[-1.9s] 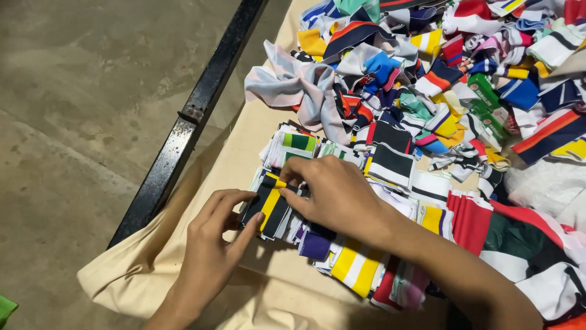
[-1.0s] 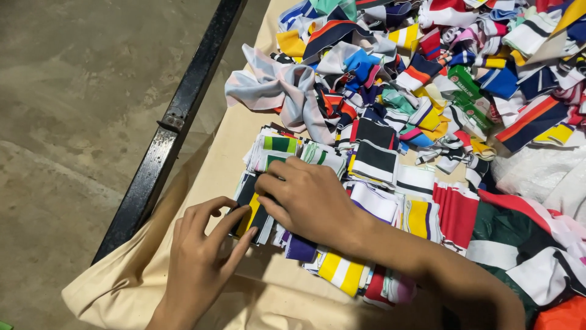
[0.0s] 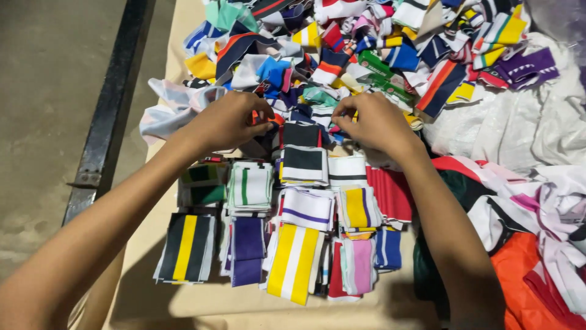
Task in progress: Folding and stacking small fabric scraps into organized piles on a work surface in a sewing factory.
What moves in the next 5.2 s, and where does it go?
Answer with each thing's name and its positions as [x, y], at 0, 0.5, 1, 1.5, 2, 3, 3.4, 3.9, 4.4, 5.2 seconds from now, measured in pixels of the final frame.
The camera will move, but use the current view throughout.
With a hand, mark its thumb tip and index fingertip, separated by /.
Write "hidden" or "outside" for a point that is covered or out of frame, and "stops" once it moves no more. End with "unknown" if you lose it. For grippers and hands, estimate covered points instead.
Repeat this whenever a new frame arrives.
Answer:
black fabric scrap with white border: hidden hidden hidden hidden hidden [342, 81] [326, 85] [320, 86] [315, 82] [336, 88]
white fabric scrap with black stripe: hidden hidden hidden hidden hidden [365, 70] [362, 77] [347, 95] [330, 97] [334, 95]
navy fabric scrap: hidden hidden [315, 104] [326, 84] [314, 85] hidden hidden hidden hidden hidden
left hand: [270, 126]/[270, 121] [291, 116]/[307, 109] [292, 102]/[310, 92] [314, 83]/[321, 77] [303, 77]/[315, 73] [344, 89]/[341, 82] [328, 86]/[330, 81] [320, 86]/[323, 82] [329, 64]/[323, 68] [336, 87]/[342, 77]
right hand: [341, 119]/[337, 119] [356, 130]/[352, 116] [332, 106]/[321, 90] [341, 102]/[339, 90] [334, 93]/[332, 88] [366, 69]/[367, 73] [365, 73]/[368, 75] [352, 86]/[363, 72] [341, 80]/[341, 61] [342, 80]/[339, 77]

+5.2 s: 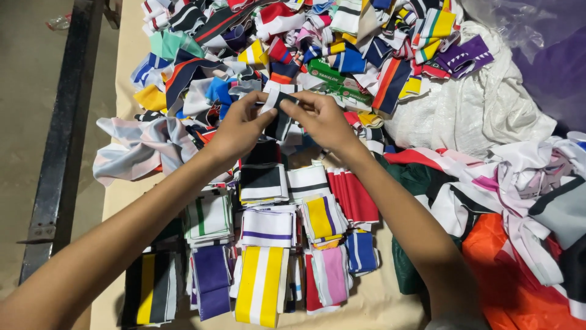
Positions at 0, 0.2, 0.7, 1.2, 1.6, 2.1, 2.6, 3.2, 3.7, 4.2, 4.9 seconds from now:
black fabric scrap with white border: [278, 112] [278, 124] [224, 179] [299, 174] [332, 195] [369, 260] [358, 263] [362, 258] stops
white fabric scrap with black stripe: [285, 114] [287, 113] [289, 111] [289, 111] [289, 111] [289, 111] [289, 111] [289, 111] [292, 110] [290, 114] [290, 129]
left hand: [278, 110]/[283, 100] [273, 130]/[269, 113] [197, 178]/[199, 164] [284, 168]/[286, 160] [321, 181]/[325, 175] [368, 238]/[371, 239] [365, 236]/[364, 238] [357, 247]/[360, 242] [276, 105]/[282, 86] [283, 100]/[286, 91] [279, 124]/[284, 115]
right hand: [280, 104]/[279, 100] [274, 118]/[277, 110] [245, 184]/[247, 176] [316, 170]/[318, 175] [351, 199]/[355, 208] [372, 276]/[373, 280] [360, 267]/[368, 292] [378, 273]/[398, 298] [307, 108]/[309, 98] [295, 99]/[299, 94] [294, 126]/[296, 113]

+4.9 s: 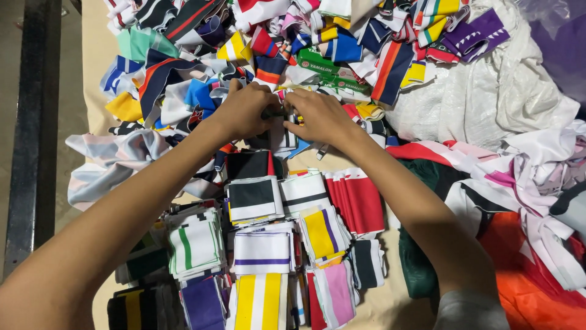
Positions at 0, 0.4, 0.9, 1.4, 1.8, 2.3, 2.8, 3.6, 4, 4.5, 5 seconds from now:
white fabric scrap with black stripe: [283, 128] [283, 132] [239, 206] [187, 249] [192, 237] stops
white scrap with black stripe and mint edge: hidden hidden hidden hidden hidden hidden hidden [337, 99] [331, 107] [338, 112] [336, 109]
left hand: [270, 124]/[275, 113] [271, 122]/[274, 111] [218, 207]/[223, 182] [158, 256]/[164, 235] [166, 243]/[170, 222] [177, 251]/[175, 216] [234, 190]/[236, 166] [320, 133]/[325, 117] [319, 134]/[316, 119] [326, 112]/[330, 102] [327, 115]/[331, 104]
right hand: [286, 126]/[288, 110] [284, 127]/[291, 118] [245, 205]/[235, 188] [193, 242]/[185, 233] [195, 232]/[190, 219] [194, 251]/[185, 217] [251, 180]/[252, 163] [344, 132]/[349, 107] [331, 131]/[330, 123] [342, 112]/[342, 98] [340, 111]/[341, 102]

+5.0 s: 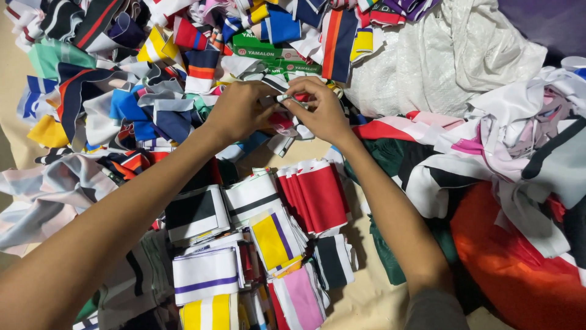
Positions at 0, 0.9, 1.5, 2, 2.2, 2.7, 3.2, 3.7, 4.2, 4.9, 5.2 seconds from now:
white scrap with black stripe and mint edge: [281, 101] [235, 134] [124, 257] [72, 322] [97, 320] [103, 306] [113, 306] [119, 294] [122, 293] [130, 284] [130, 284]
navy fabric scrap: [174, 123] [174, 123] [174, 123] [174, 123] [174, 123] [174, 123] [174, 123] [174, 123] [174, 123] [174, 123] [194, 125]
left hand: [274, 108]/[278, 95] [222, 118]/[241, 111] [125, 257]/[109, 230] outside/[53, 295] outside/[72, 295] [103, 328]/[99, 298] [118, 318]/[100, 296] [126, 310]/[115, 293] [125, 316]/[114, 294] [132, 185]/[135, 175] [191, 140]/[195, 111]
right hand: [287, 102]/[286, 92] [256, 148]/[249, 152] [134, 252]/[136, 249] [71, 314]/[67, 284] [87, 320]/[81, 297] [89, 294]/[66, 281] [93, 292]/[95, 282] [116, 308]/[122, 293] [137, 314]/[134, 290] [247, 158]/[242, 150] [268, 127]/[268, 109]

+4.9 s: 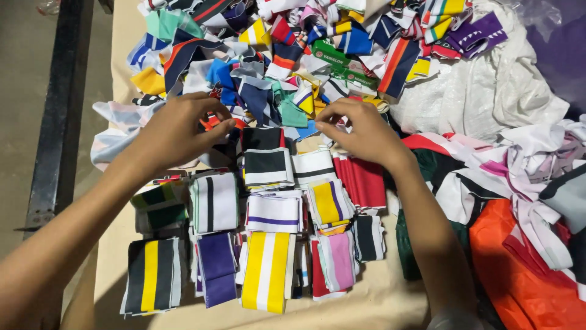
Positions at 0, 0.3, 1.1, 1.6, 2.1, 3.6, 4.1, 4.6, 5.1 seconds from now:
pink and white fabric scrap: hidden hidden [291, 68] [292, 78] [306, 41] [277, 225] [271, 225] [274, 237] [279, 226]
left hand: [229, 127]/[228, 121] [261, 112]/[270, 90] [271, 53]/[267, 56] [284, 84]/[284, 78] [309, 55]/[308, 51] [276, 236]/[282, 226] [262, 220]/[272, 198] [269, 243]/[268, 188] [270, 236]/[270, 224]
right hand: [321, 128]/[317, 121] [329, 115]/[330, 101] [297, 77]/[296, 73] [296, 85]/[302, 86] [305, 41]/[306, 36] [279, 228]/[278, 220] [277, 243]/[272, 234] [272, 234]/[274, 225] [275, 233]/[276, 215]

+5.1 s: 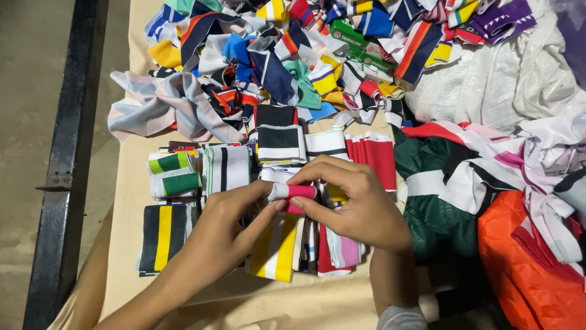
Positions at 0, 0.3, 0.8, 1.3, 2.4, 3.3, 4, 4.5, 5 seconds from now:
pink and white fabric scrap: [293, 196] [290, 197] [211, 183] [165, 171] [175, 178] [182, 182] [182, 182] [182, 182] hidden
left hand: [283, 206]/[284, 195] [273, 206]/[282, 194] [185, 199]/[188, 188] [147, 179]/[145, 170] [163, 186]/[153, 163] [135, 177]/[136, 167] [281, 99]/[276, 88] [305, 66]/[296, 42] [322, 30]/[313, 16]
right hand: [289, 202]/[290, 186] [288, 202]/[289, 190] [205, 187]/[200, 173] [151, 165]/[146, 160] [168, 172]/[169, 165] [173, 177]/[178, 163] [352, 103]/[354, 95] [348, 96]/[351, 92] [344, 95]/[354, 90]

